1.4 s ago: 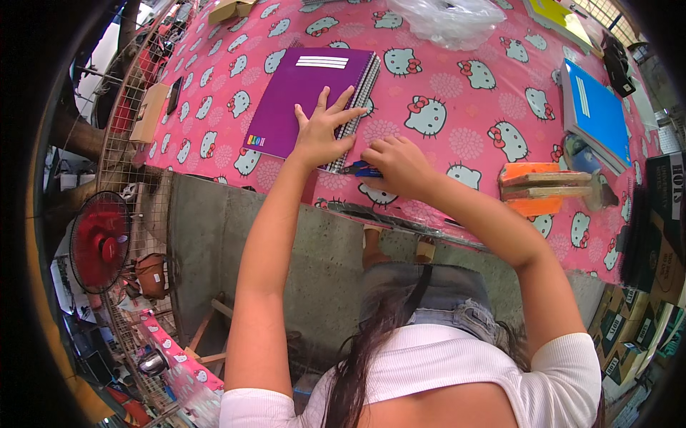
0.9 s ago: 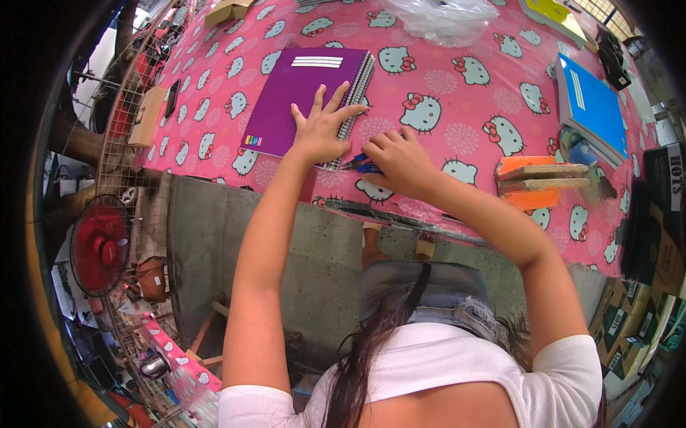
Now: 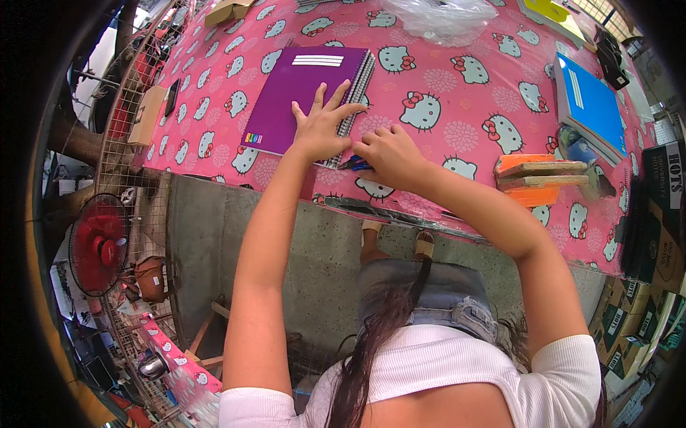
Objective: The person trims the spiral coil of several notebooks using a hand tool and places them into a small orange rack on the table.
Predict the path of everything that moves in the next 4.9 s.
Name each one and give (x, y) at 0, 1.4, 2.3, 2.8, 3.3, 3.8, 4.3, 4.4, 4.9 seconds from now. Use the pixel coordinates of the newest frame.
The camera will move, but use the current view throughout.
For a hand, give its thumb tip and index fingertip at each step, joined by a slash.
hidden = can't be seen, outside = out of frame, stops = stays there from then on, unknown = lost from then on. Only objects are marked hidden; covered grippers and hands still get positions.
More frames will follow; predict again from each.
stack of spiral notebooks with purple front and blue back: (309, 103) (309, 103) (309, 103) (309, 103) (309, 103) (318, 99) (280, 94) (270, 93) (309, 102)
blue-handled cutting pliers: (357, 163) (358, 168) (362, 160) (361, 165) (388, 153) (425, 143) stops
left hand: (343, 142)/(362, 109) (348, 145)/(361, 114) (350, 141)/(361, 108) (348, 139)/(360, 113) (316, 103)/(293, 72) (293, 135)/(303, 142) (307, 137)/(329, 138) (248, 89)/(258, 83) (252, 95)/(276, 85)
right hand: (365, 175)/(358, 150) (370, 183)/(369, 160) (364, 177)/(359, 152) (363, 179)/(367, 158) (387, 175)/(400, 151) (345, 50)/(346, 65) (274, 90)/(266, 86) (269, 65)/(261, 46) (330, 107)/(372, 98)

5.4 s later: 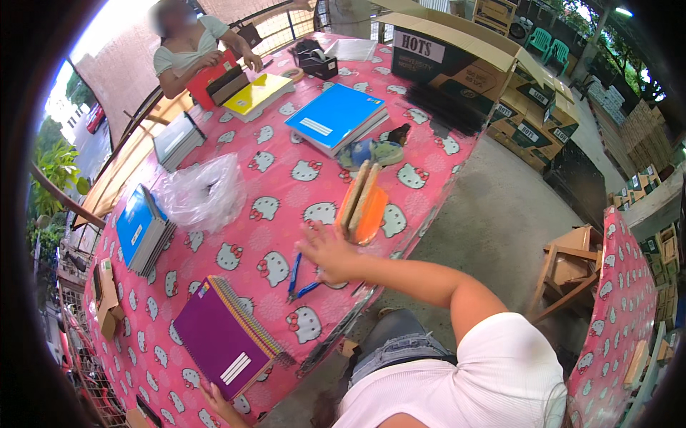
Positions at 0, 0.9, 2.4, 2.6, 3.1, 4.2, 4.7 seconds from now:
blue-handled cutting pliers: (298, 285) (288, 324) (278, 338) (277, 335) (282, 335) stops
left hand: (209, 383)/(197, 377) (286, 347)/(287, 356) (281, 349)/(282, 354) (280, 350)/(284, 354) (282, 349)/(284, 353) (285, 348)/(289, 353) (289, 351)/(288, 359)
right hand: (312, 285)/(295, 251) (301, 322)/(283, 310) (290, 339)/(284, 316) (289, 334)/(274, 314) (292, 336)/(286, 314) (292, 331)/(280, 312) (294, 331)/(282, 311)

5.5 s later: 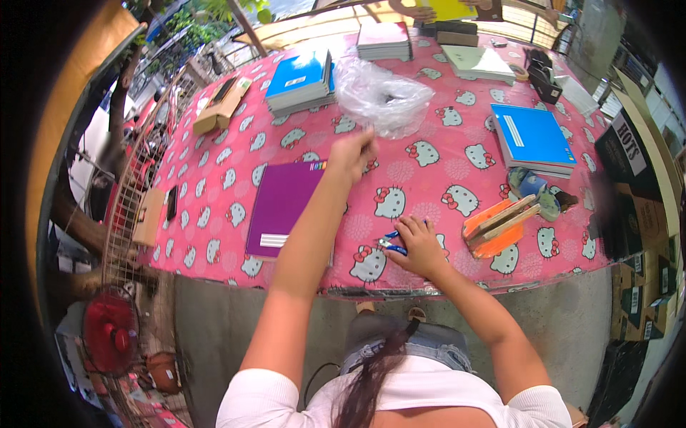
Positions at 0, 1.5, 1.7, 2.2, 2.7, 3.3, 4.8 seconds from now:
blue-handled cutting pliers: (393, 243) (342, 254) (338, 259) (347, 247) (343, 254) (350, 250) (349, 254)
left hand: (366, 127)/(367, 133) (339, 223)/(335, 198) (335, 227)/(336, 203) (332, 225)/(337, 207) (331, 226)/(336, 208) (333, 232)/(337, 210) (331, 237)/(337, 215)
right hand: (388, 252)/(398, 222) (344, 264)/(351, 255) (342, 261)/(352, 254) (352, 251)/(355, 240) (350, 265)/(346, 247) (354, 263)/(351, 242) (356, 266)/(347, 243)

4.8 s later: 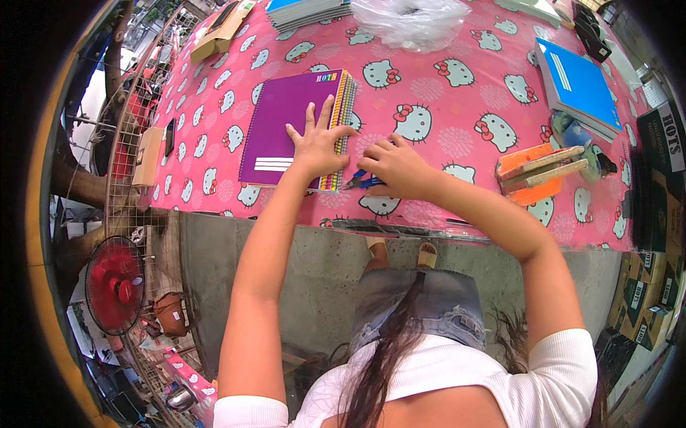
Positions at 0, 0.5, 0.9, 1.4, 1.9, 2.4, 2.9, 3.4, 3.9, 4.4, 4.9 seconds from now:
stack of spiral notebooks with purple front and blue back: (297, 128) (297, 128) (297, 128) (297, 128) (297, 128) (311, 129) (275, 139) (295, 65) (294, 75) hidden outside
blue-handled cutting pliers: (362, 180) (374, 182) (355, 187) (354, 186) (412, 155) (426, 157) stops
left hand: (342, 159)/(350, 133) (341, 161)/(350, 134) (343, 162)/(350, 133) (344, 163)/(350, 135) (314, 121)/(301, 92) (272, 148)/(285, 155) (253, 164)/(225, 125) (272, 88)/(264, 58) (268, 99)/(256, 66) unknown
right hand: (370, 195)/(361, 166) (352, 187)/(370, 180) (366, 198)/(355, 172) (361, 197)/(369, 181) (410, 168)/(421, 142) (333, 132)/(337, 150) (286, 128)/(289, 147) (306, 71)/(352, 25) (302, 90)/(362, 46) unknown

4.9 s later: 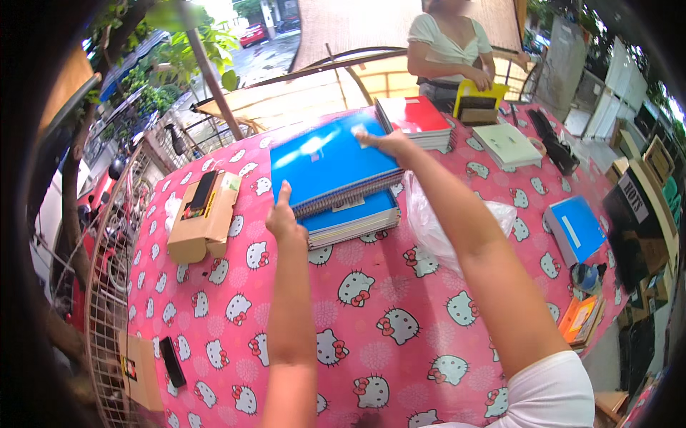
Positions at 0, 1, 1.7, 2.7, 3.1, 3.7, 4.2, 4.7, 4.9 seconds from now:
stack of spiral notebooks with purple front and blue back: (334, 166) (357, 168) stops
light blue notebook: (577, 227) (577, 227) (577, 227) (581, 224) (584, 225) (596, 306) (591, 299) (604, 308) (605, 303)
left hand: (288, 174)/(287, 182) (529, 279)/(526, 270) (559, 328)/(562, 305) (564, 325)/(570, 301) (587, 297)/(576, 280) (597, 330)/(591, 320) (591, 321)/(590, 317) (612, 305)/(615, 277) (614, 297)/(612, 287)
right hand: (362, 135)/(375, 141) (539, 368)/(544, 361) (589, 264)/(589, 254) (571, 262)/(567, 259) (581, 243)/(575, 239) (608, 305)/(608, 284) (597, 290)/(601, 283) (592, 281)/(592, 276) (608, 247)/(608, 240)

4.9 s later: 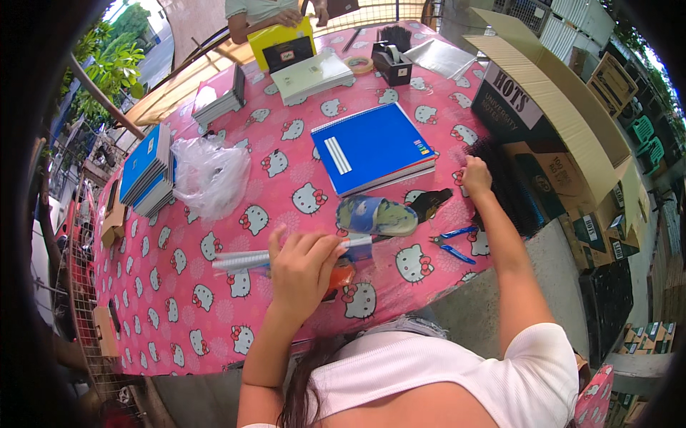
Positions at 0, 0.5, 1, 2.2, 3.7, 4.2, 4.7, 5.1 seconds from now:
light blue notebook: (292, 258) (281, 256) (280, 257) (283, 254) (282, 263) (294, 259) (302, 253) (306, 250)
black spiral coil: (463, 163) (393, 228) (381, 233) (381, 232) (429, 232) (410, 260) (402, 243) (376, 243)
blue and green slipper: (376, 216) (376, 216) (376, 216) (376, 216) (376, 216) (363, 215) (365, 200) (349, 214)
left hand: (338, 251)/(329, 233) (345, 246)/(335, 237) (348, 247)/(334, 239) (347, 237)/(341, 229) (352, 257)/(341, 249) (340, 259)/(323, 252) (327, 259)/(308, 248) (304, 259)/(282, 253)
right hand: (462, 165)/(462, 156) (392, 235)/(386, 217) (384, 233)/(377, 225) (376, 241)/(371, 222) (359, 252)/(364, 243) (393, 218)/(390, 203) (378, 231)/(368, 210) (354, 229)/(351, 209)

